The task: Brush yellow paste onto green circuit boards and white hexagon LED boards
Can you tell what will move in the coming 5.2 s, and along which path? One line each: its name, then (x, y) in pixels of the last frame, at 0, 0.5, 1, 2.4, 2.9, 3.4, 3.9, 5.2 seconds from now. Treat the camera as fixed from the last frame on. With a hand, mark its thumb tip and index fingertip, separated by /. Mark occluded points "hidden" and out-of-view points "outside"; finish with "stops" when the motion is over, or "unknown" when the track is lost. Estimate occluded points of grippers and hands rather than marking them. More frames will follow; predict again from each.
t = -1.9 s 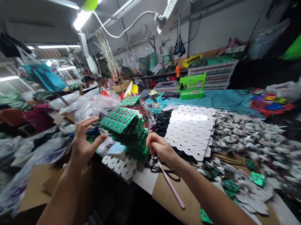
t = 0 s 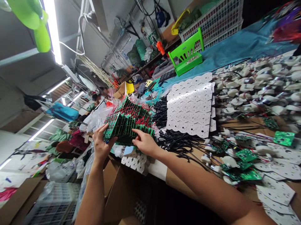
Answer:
left hand: (117, 135)/(108, 125) (116, 135)/(108, 124) (117, 135)/(108, 125) (130, 139)/(120, 129) (130, 139)/(120, 129) (130, 139)/(120, 128) (137, 147)/(136, 138) (138, 144)/(137, 141)
right hand: (133, 141)/(131, 130) (132, 145)/(130, 131) (132, 146)/(130, 130) (142, 150)/(142, 137) (141, 151)/(141, 137) (138, 150)/(140, 138) (143, 151)/(141, 138) (153, 153)/(150, 141)

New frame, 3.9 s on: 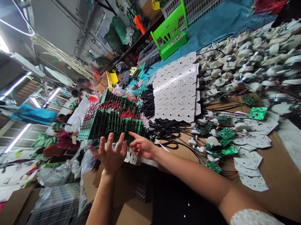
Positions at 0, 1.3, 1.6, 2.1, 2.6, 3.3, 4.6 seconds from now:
left hand: (125, 143)/(122, 134) (126, 139)/(124, 136) (126, 139)/(125, 136) (125, 139)/(123, 136) (125, 139)/(124, 137) (124, 139)/(123, 137) (140, 142)/(132, 137)
right hand: (131, 145)/(128, 132) (143, 145)/(139, 133) (140, 147)/(138, 134) (138, 146)/(136, 135) (138, 146)/(135, 135) (137, 145)/(134, 135) (145, 155)/(143, 145)

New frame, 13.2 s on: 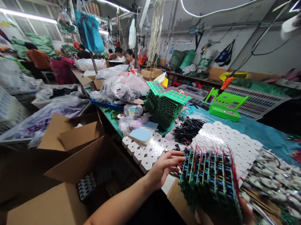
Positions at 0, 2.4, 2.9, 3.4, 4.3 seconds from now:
stack of green circuit board panels with red wires: (209, 184) (149, 87) (145, 114) (146, 117) (148, 115)
pink toothbrush: hidden (182, 195) (182, 195) (182, 195) (169, 176)
left hand: (178, 159)/(182, 154) (130, 76)/(138, 82) unknown

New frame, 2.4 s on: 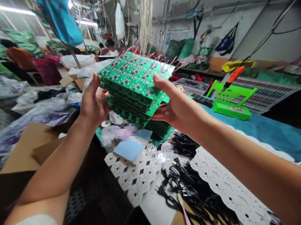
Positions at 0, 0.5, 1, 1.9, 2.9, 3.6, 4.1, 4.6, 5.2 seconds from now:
stack of green circuit board panels with red wires: (134, 88) (134, 123) (136, 126) (138, 122) stops
pink toothbrush: (184, 211) (184, 211) (184, 211) (170, 192) (136, 187) (142, 175) (146, 175) (147, 182) hidden
stack of white hexagon LED panels: (240, 181) (240, 181) (240, 181) (240, 181) (240, 181) (240, 181) (248, 172) (268, 185) outside

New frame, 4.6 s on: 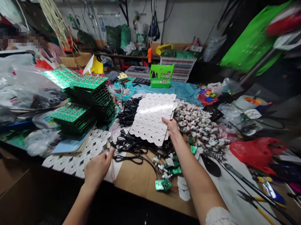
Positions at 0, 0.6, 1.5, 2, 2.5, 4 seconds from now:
stack of white hexagon LED panels: (153, 117) (161, 156) (153, 152) (122, 170) (129, 175) (153, 191)
bunch of small wired white hexagon boards: (184, 186) (184, 186) (184, 186) (184, 186) (187, 181) (195, 165)
left hand: (113, 152)/(107, 162) (140, 158)/(140, 148) (129, 163)/(128, 152) (120, 175)/(123, 164) (120, 170)/(123, 164) (122, 203)/(119, 152)
right hand: (161, 117)/(163, 116) (180, 177)/(182, 164) (173, 181)/(176, 172) (204, 185)/(198, 187) (188, 173)/(188, 168) outside/(184, 173)

